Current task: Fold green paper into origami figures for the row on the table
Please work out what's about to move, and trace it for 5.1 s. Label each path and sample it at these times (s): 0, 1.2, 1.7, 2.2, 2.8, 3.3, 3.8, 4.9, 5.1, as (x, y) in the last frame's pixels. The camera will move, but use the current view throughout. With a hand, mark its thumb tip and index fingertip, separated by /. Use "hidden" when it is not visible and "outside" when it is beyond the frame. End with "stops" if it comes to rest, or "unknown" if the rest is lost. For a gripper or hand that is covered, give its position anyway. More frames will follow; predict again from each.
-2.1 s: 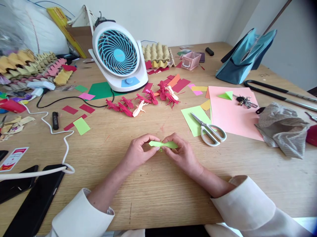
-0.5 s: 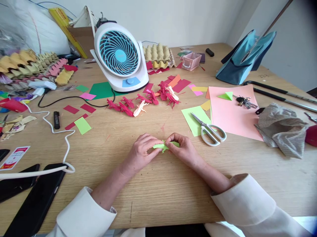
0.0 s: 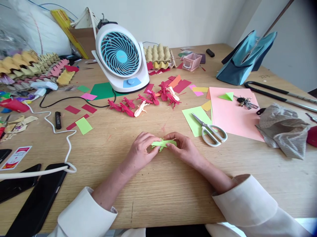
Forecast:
left hand: (158, 145)/(162, 143) (156, 143)/(161, 134) (146, 140)/(155, 131) (152, 137)/(154, 134) (156, 140)/(157, 138) (157, 142)/(158, 141) (160, 144)/(159, 143) (159, 147)/(163, 145) (159, 147)/(164, 145)
right hand: (167, 144)/(164, 141) (169, 150)/(163, 142) (165, 149)/(163, 142) (165, 148)/(164, 144) (164, 148)/(164, 143) (164, 149)/(161, 146) (165, 145)/(165, 145) stops

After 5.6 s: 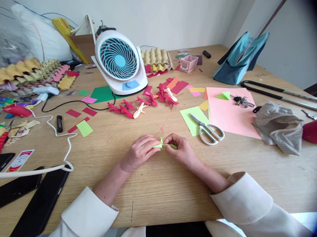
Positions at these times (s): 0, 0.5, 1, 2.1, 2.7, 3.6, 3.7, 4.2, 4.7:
left hand: (159, 148)/(162, 145) (160, 148)/(162, 146) (159, 150)/(163, 148) (157, 147)/(160, 145) (158, 147)/(162, 144) (158, 147)/(163, 141) (158, 148)/(161, 135) (152, 140)/(152, 128) (146, 134)/(148, 130)
right hand: (164, 145)/(165, 146) (165, 146)/(166, 146) (165, 146)/(166, 147) (163, 151)/(162, 144) (163, 150)/(162, 146) (163, 149)/(161, 146) (163, 148)/(161, 144) (164, 145)/(166, 137) (176, 134)/(174, 136)

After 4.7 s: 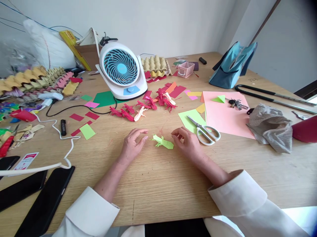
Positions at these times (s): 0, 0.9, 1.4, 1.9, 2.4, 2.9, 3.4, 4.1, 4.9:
light green origami insect: (163, 142) (161, 142) (157, 143) (156, 144) (157, 146) (159, 146) (159, 146) (157, 147) (156, 146)
left hand: (146, 136)/(148, 132) (154, 139)/(151, 132) (155, 138)/(154, 140) (155, 138)/(152, 142) (156, 138)/(153, 141) (155, 138)/(154, 140) (145, 135)/(146, 138) (151, 139)/(149, 134) (157, 142)/(151, 143)
right hand: (174, 135)/(173, 137) (166, 146)/(165, 145) (160, 147)/(162, 149) (157, 146)/(162, 150) (160, 144)/(162, 148) (167, 138)/(167, 143) (165, 142)/(166, 147) (162, 147)/(167, 153) (161, 146)/(161, 147)

